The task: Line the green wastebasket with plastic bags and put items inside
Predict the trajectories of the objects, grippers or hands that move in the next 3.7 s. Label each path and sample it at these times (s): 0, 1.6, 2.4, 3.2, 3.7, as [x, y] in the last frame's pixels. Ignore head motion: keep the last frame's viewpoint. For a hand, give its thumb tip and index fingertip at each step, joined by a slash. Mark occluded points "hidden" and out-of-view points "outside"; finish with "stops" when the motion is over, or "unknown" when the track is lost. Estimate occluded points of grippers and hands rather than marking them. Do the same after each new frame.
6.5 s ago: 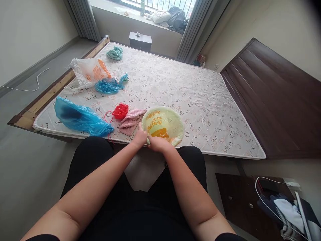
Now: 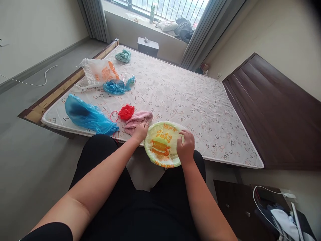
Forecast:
left hand: [149, 122]/[149, 127] [150, 120]/[150, 119] [156, 127]/[153, 123] [151, 125]/[151, 123] [152, 122]/[152, 119]
right hand: [179, 137]/[177, 132] [182, 134]/[180, 132] [172, 131]/[175, 126] [176, 133]/[177, 128] [179, 137]/[180, 128]

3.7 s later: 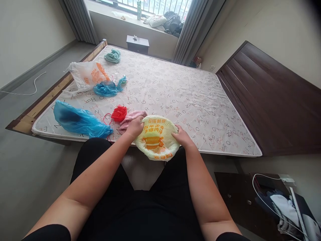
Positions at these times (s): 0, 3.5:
green wastebasket: [157, 139] [161, 131]
white plastic liner bag with orange print: [157, 138] [159, 128]
left hand: [144, 122]/[144, 118] [159, 153]/[158, 151]

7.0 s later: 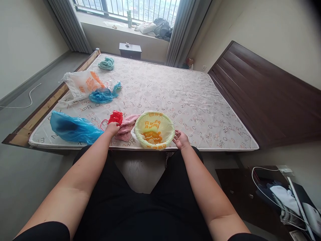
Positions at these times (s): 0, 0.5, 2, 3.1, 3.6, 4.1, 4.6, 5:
red plastic bag: [116, 115] [117, 111] [149, 132] [150, 137] [149, 138] [148, 138] [150, 135] [150, 135]
right hand: [178, 133]/[176, 131] [181, 132]/[180, 129] [160, 137]/[160, 123] [154, 134]/[152, 130] unknown

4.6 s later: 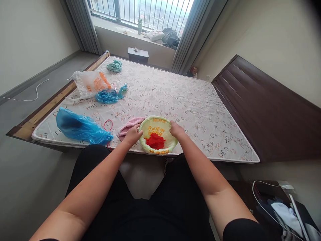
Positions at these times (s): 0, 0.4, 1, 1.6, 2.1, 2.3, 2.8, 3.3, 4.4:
right hand: [171, 129]/[170, 122] [169, 133]/[171, 120] [176, 128]/[176, 127] [175, 133]/[175, 134] [171, 139]/[170, 141] [169, 141]/[168, 142] [178, 137]/[180, 137] [183, 135]/[183, 136] [180, 131]/[175, 134]

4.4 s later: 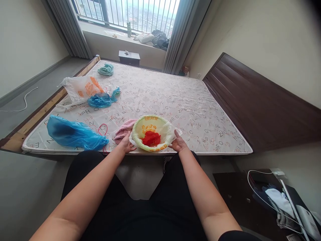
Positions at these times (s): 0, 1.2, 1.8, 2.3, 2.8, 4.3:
green wastebasket: [152, 134] [152, 134] [152, 134] [152, 134] [152, 134] [153, 144]
white plastic liner bag with orange print: [152, 131] [153, 130] [155, 131] [152, 131] [153, 131] [151, 144]
right hand: [174, 130]/[169, 133] [171, 131]/[173, 131] [173, 131]/[175, 131] [165, 141]/[167, 141] [171, 140]/[174, 140] [170, 131]/[170, 132]

